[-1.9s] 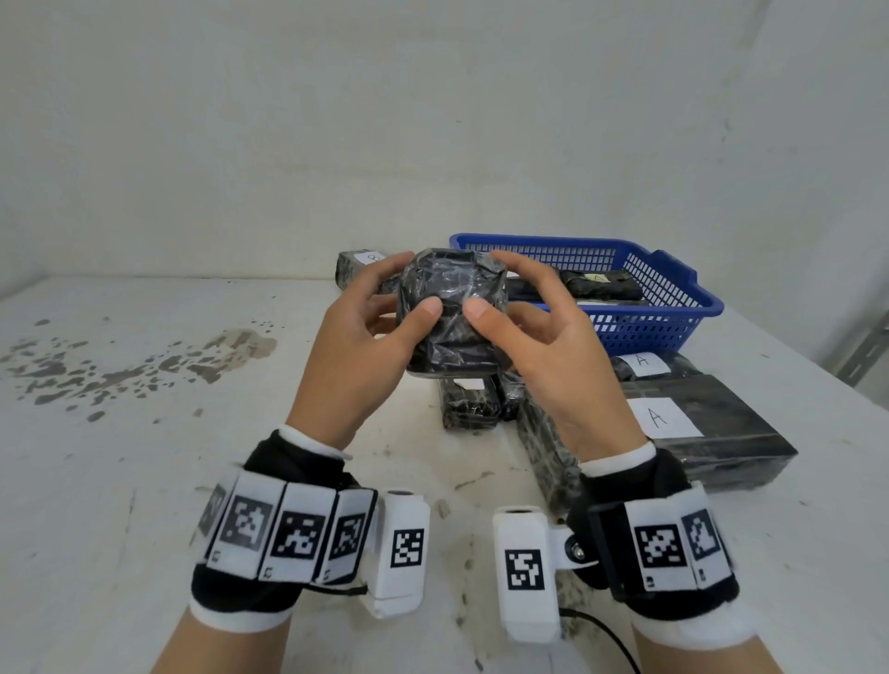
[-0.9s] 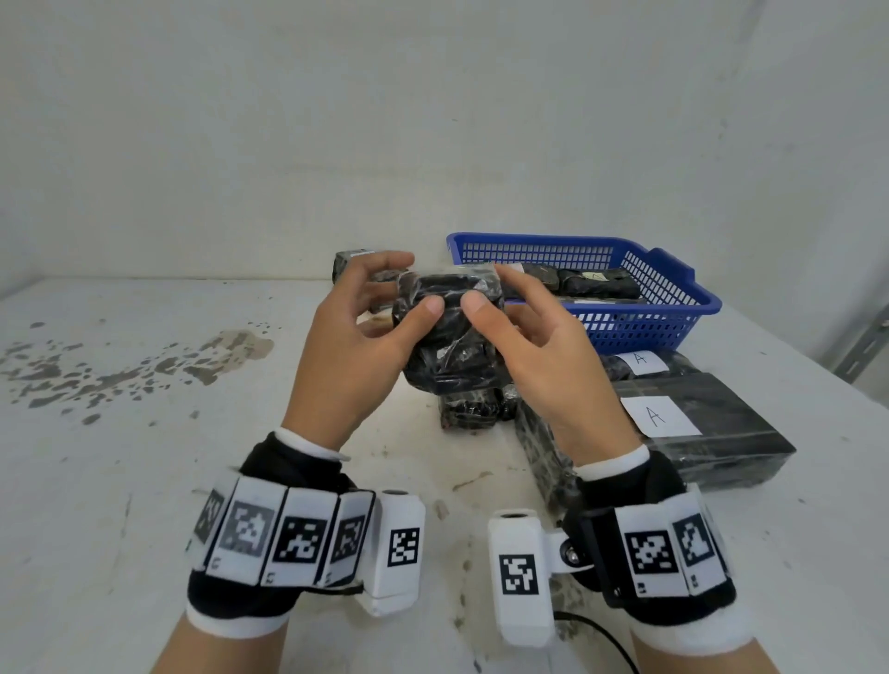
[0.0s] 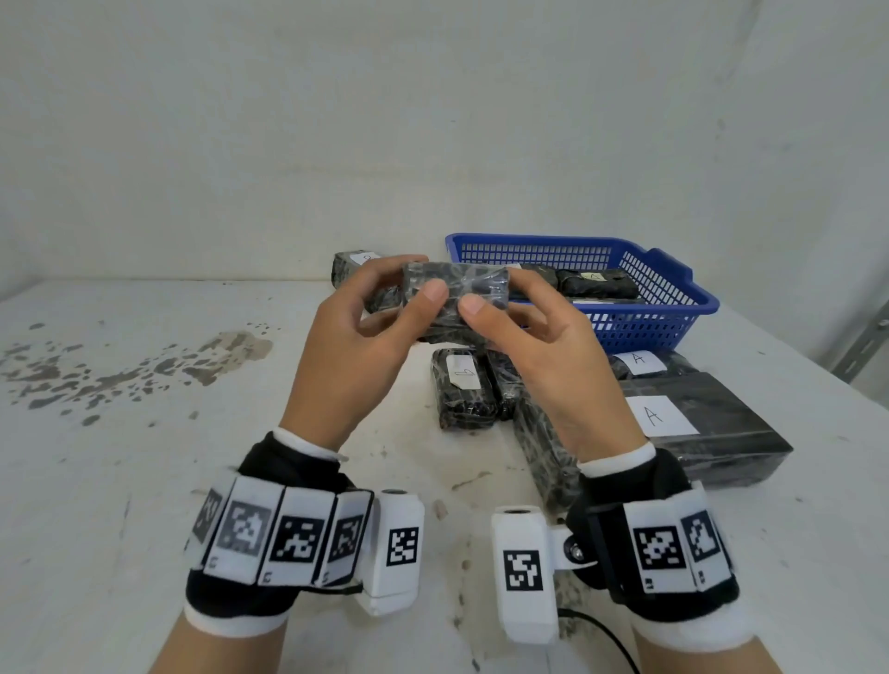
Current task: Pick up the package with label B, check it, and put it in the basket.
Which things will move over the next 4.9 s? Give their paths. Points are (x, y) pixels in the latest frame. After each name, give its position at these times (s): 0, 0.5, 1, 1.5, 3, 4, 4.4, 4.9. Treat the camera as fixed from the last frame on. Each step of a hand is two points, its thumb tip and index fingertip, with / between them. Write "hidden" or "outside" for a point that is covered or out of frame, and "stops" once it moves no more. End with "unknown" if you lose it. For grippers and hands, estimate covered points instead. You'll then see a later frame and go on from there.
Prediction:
small square black wrapped package labeled B: (456, 297) (462, 299) (451, 292) (455, 317) (457, 319) (510, 263) (518, 287) (505, 293)
left hand: (438, 283)/(433, 264) (416, 262)/(453, 282) (442, 303)/(420, 241) (440, 289)/(427, 254) (433, 279)/(437, 263) (460, 264)/(452, 249) (466, 270)/(458, 246) (465, 267)/(459, 243)
right hand: (466, 302)/(468, 274) (477, 304)/(480, 275) (467, 311)/(493, 243) (463, 312)/(486, 265) (489, 298)/(499, 277) (529, 254)/(529, 246) (522, 265)/(517, 264) (521, 271)/(510, 268)

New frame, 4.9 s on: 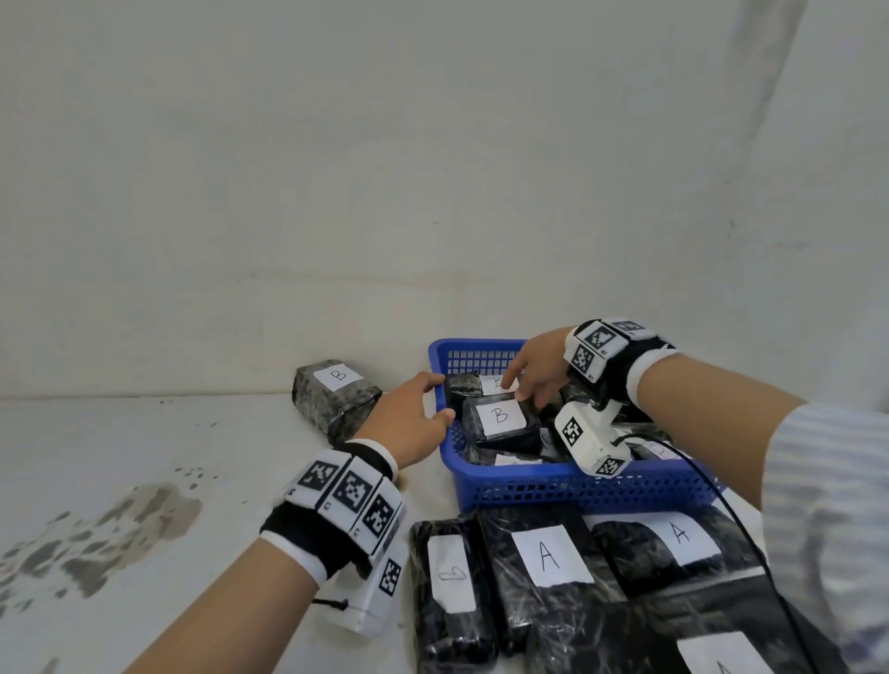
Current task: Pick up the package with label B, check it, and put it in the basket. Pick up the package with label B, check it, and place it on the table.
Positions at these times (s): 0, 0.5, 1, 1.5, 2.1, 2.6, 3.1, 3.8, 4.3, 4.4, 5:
rectangular gray-black wrapped package labeled B: (336, 399) (336, 399) (336, 399) (318, 394) (358, 413) (417, 486) (411, 518) (397, 536) (411, 596) (415, 604) (406, 564)
left hand: (452, 404)/(444, 368) (328, 428)/(336, 425) (255, 474)/(256, 480) (259, 467)/(255, 482) (270, 410)/(292, 381) (333, 478)/(300, 380) (382, 522)/(305, 408) (313, 487)/(313, 435) (370, 522)/(325, 458) (370, 555)/(329, 439) (365, 534)/(346, 448)
right hand: (520, 397)/(505, 387) (443, 334)/(443, 341) (324, 426)/(363, 374) (317, 414)/(368, 373) (422, 427)/(441, 331) (499, 483)/(519, 370) (437, 539)/(504, 398) (489, 478)/(485, 431) (447, 534)/(485, 488) (430, 565)/(486, 481) (441, 562)/(474, 432)

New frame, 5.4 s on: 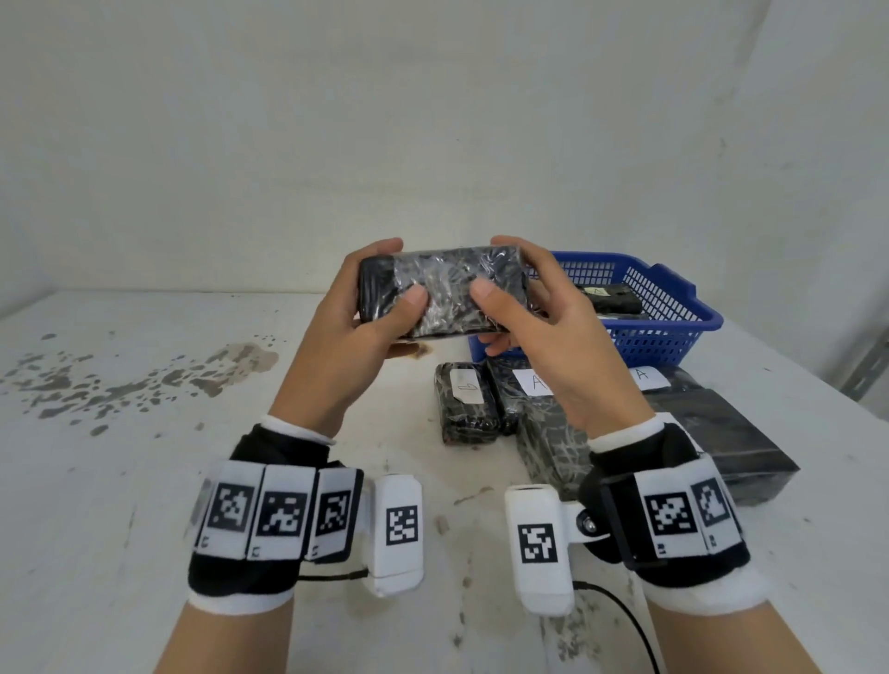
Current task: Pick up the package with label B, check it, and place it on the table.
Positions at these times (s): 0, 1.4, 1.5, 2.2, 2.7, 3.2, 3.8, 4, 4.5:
rectangular gray-black wrapped package labeled B: (443, 293) (443, 286) (442, 288) (445, 301) (450, 312) (450, 285) (452, 305) (455, 312) (451, 305)
left hand: (419, 278)/(409, 238) (406, 271)/(374, 219) (410, 271)/(372, 217) (401, 263)/(397, 247) (425, 273)/(403, 262) (417, 273)/(386, 241) (407, 270)/(400, 248) (433, 284)/(416, 236) (435, 288)/(409, 235)
right hand: (474, 285)/(488, 241) (474, 271)/(501, 230) (474, 279)/(502, 227) (478, 270)/(494, 246) (465, 273)/(485, 265) (482, 271)/(502, 218) (489, 279)/(500, 275) (483, 281)/(503, 280) (459, 293)/(480, 257)

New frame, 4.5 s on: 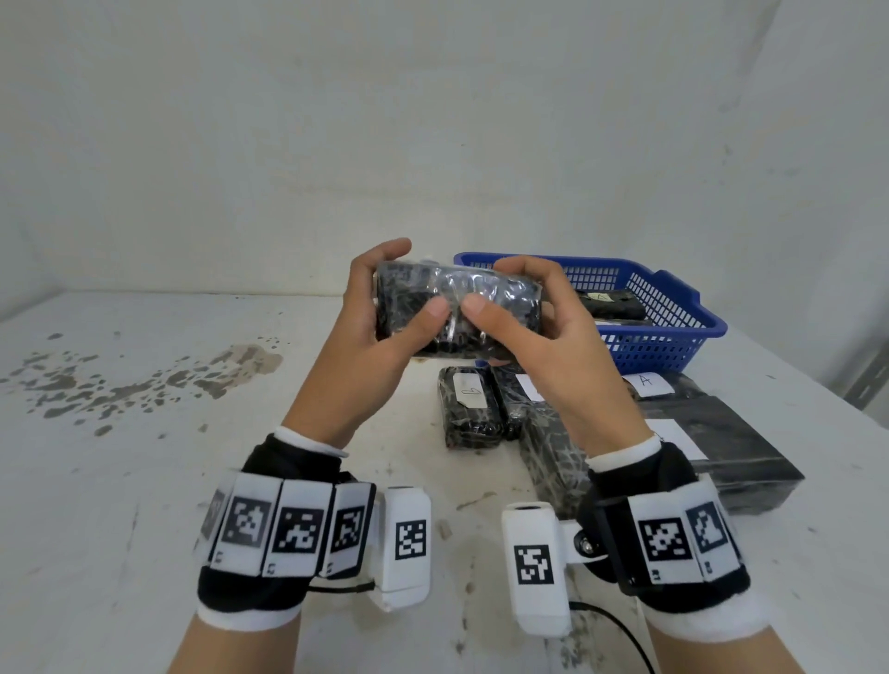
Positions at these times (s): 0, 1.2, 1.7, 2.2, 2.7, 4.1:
left hand: (442, 293)/(416, 240) (415, 276)/(414, 252) (441, 279)/(404, 243) (429, 278)/(418, 259) (418, 281)/(411, 239) (424, 267)/(417, 244)
right hand: (466, 298)/(487, 262) (503, 273)/(499, 277) (469, 314)/(495, 266) (486, 286)/(489, 284) (489, 296)/(502, 249) (465, 300)/(476, 245)

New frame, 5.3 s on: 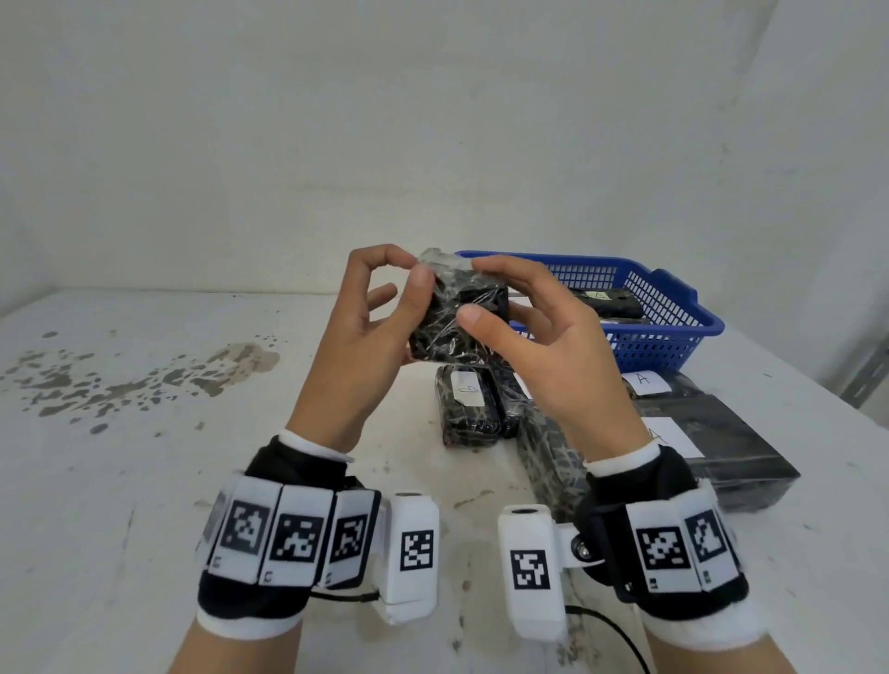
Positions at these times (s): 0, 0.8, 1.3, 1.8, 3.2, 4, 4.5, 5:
rectangular gray-black wrapped package labeled B: (458, 308) (448, 270) (457, 292) (458, 307) (450, 287) (465, 331) (457, 312) (458, 321)
left hand: (437, 258)/(424, 265) (450, 298)/(415, 244) (446, 301)/(424, 238) (450, 289)/(431, 235) (447, 294)/(401, 239) (451, 291)/(431, 242) (437, 281)/(432, 245) (482, 311)/(451, 246)
right hand: (464, 314)/(472, 268) (459, 313)/(496, 245) (460, 298)/(494, 243) (482, 291)/(500, 232) (468, 311)/(494, 224) (483, 290)/(495, 248) (473, 287)/(490, 228) (489, 279)/(484, 228)

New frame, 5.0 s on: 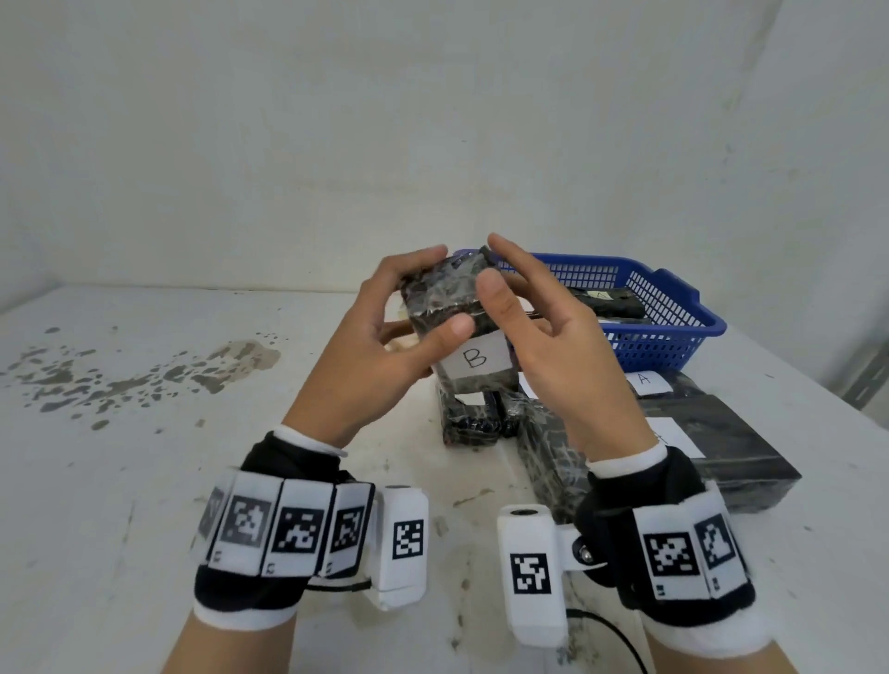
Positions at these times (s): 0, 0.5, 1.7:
rectangular gray-black wrapped package labeled B: (460, 320) (456, 286) (464, 469)
left hand: (484, 309)/(453, 244) (414, 273)/(382, 248) (451, 488)/(411, 430)
right hand: (491, 277)/(486, 226) (475, 316)/(513, 223) (695, 435)/(696, 398)

